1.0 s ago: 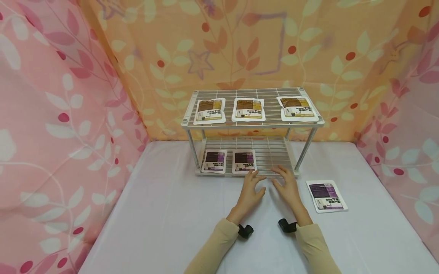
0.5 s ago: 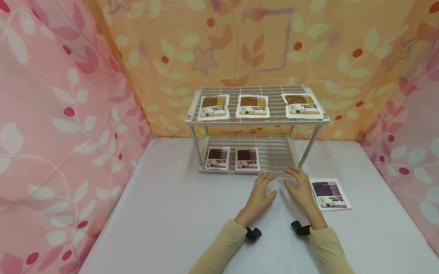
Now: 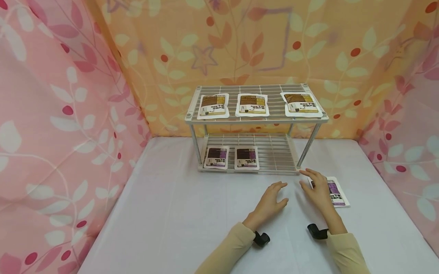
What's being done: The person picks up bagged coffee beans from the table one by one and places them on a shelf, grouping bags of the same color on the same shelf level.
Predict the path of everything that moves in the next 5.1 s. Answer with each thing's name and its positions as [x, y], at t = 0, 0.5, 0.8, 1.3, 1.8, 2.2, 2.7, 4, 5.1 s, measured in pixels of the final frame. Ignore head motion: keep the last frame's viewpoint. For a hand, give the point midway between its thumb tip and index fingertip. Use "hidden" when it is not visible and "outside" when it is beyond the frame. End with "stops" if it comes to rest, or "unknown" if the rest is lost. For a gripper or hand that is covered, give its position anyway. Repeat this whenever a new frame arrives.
purple and white coffee bag: [330, 192] [330, 192] [330, 192] [330, 192] [327, 192] [326, 193] [322, 193] [300, 184] [283, 175]
left hand: [288, 192] [297, 199] [302, 203] [314, 205] [319, 204] [320, 204] [318, 204] [291, 194] [275, 185]
right hand: [301, 178] [312, 183] [320, 186] [335, 187] [338, 192] [338, 195] [334, 198] [309, 191] [293, 183]

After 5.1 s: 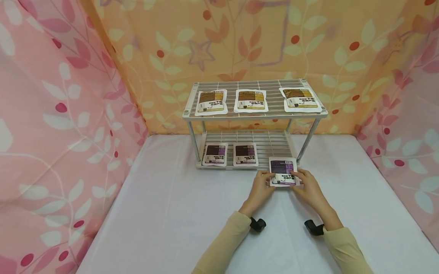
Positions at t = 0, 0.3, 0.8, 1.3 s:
purple and white coffee bag: [283, 172] [282, 167] [280, 161] [279, 157]
left hand: [274, 182] [273, 177] [276, 171] [277, 168]
right hand: [292, 180] [290, 175] [290, 169] [288, 164]

